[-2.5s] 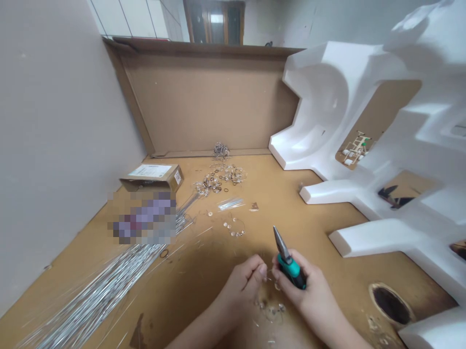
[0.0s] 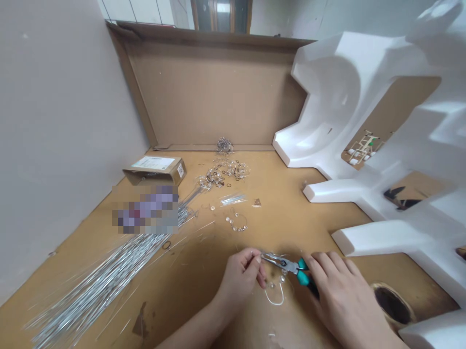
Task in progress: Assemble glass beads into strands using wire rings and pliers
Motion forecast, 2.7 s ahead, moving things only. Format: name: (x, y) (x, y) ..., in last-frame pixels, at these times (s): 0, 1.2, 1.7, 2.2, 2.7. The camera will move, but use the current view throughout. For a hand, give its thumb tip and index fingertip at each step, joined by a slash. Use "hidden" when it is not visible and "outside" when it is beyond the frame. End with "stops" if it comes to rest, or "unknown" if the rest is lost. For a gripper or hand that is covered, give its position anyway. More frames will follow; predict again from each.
teal-handled needle-nose pliers: (299, 270) (300, 259) (300, 264) (303, 269) (308, 266)
strand of glass beads and wire rings: (275, 284) (276, 279) (276, 278) (280, 285) (276, 273)
right hand: (313, 276)/(303, 262) (327, 262)/(302, 244) (326, 264)/(301, 250) (325, 268)/(302, 251) (329, 264)/(309, 254)

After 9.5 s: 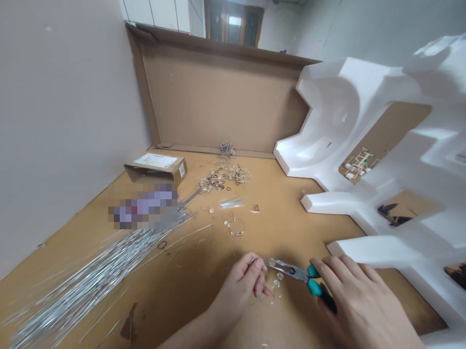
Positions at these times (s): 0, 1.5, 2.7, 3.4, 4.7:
teal-handled needle-nose pliers: (309, 277) (304, 290) (305, 294) (306, 295) (312, 302)
strand of glass beads and wire rings: (275, 281) (273, 311) (278, 323) (278, 325) (280, 331)
left hand: (264, 258)/(265, 273) (272, 269)/(267, 288) (272, 276)/(270, 289) (272, 277)/(267, 292) (275, 283)/(261, 300)
right hand: (323, 286)/(314, 271) (324, 285)/(307, 277) (331, 298)/(308, 281) (334, 299)/(307, 279) (329, 300)/(316, 293)

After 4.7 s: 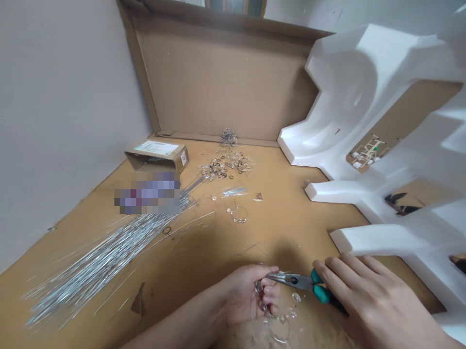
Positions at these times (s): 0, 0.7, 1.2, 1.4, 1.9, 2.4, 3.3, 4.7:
teal-handled needle-nose pliers: (314, 285) (317, 282) (319, 273) (318, 274) (321, 272) (323, 273) (318, 273) (305, 254)
strand of glass beads and wire rings: (282, 310) (279, 291) (282, 281) (285, 287) (286, 286) (290, 285) (286, 287) (262, 255)
left hand: (277, 267)/(263, 282) (275, 259)/(274, 266) (277, 261)/(275, 267) (279, 261)/(274, 268) (278, 259)/(275, 266) (281, 261)/(275, 268) (277, 260)/(274, 268) (258, 229)/(259, 236)
right hand: (331, 284)/(318, 277) (334, 288)/(328, 285) (334, 280)/(324, 270) (335, 277)/(322, 268) (343, 272)/(324, 264) (353, 277)/(328, 264) (351, 278)/(328, 270) (272, 229)/(266, 242)

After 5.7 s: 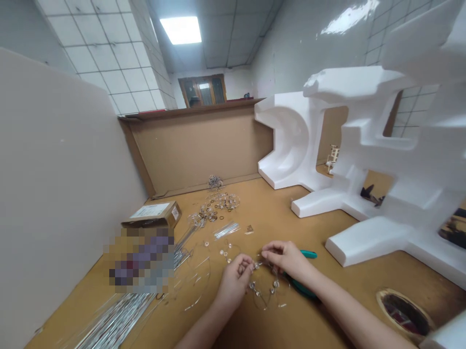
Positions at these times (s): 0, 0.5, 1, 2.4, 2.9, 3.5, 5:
strand of glass beads and wire rings: (264, 284) (258, 277) (256, 281) (255, 267) (249, 257) (250, 264) (254, 259)
left hand: (256, 264)/(254, 268) (248, 256)/(245, 262) (247, 256)/(250, 266) (247, 256)/(247, 255) (239, 252)/(239, 250) (240, 253)/(250, 257) (243, 252)/(242, 257)
right hand: (262, 255)/(260, 257) (262, 254)/(261, 253) (261, 251)/(258, 255) (266, 243)/(262, 239) (260, 258)/(258, 247) (259, 261)/(258, 248) (265, 246)/(263, 243)

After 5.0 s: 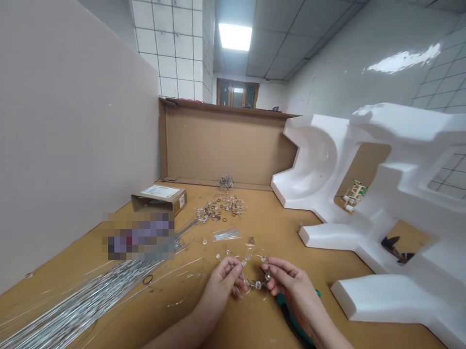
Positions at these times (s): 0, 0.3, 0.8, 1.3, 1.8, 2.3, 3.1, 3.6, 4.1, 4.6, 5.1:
strand of glass beads and wire rings: (256, 276) (253, 276) (256, 282) (258, 279) (256, 281) (258, 286) outside (244, 340) stops
left hand: (245, 264)/(241, 269) (239, 259)/(239, 267) (241, 262)/(241, 270) (239, 260)/(239, 269) (241, 262)/(241, 269) (243, 264)/(243, 265) (193, 257)/(193, 262) (227, 257)/(229, 261) (258, 273)/(258, 277) (241, 260)/(238, 262) (128, 255)/(124, 261)
right hand: (271, 266)/(267, 261) (271, 267)/(267, 263) (269, 266)/(269, 267) (272, 264)/(274, 268) (269, 266)/(272, 268) (267, 269)/(263, 269) (247, 318)/(243, 323) (255, 287)/(251, 285) (265, 271)/(262, 282) (276, 264)/(272, 276) (276, 263)/(272, 275)

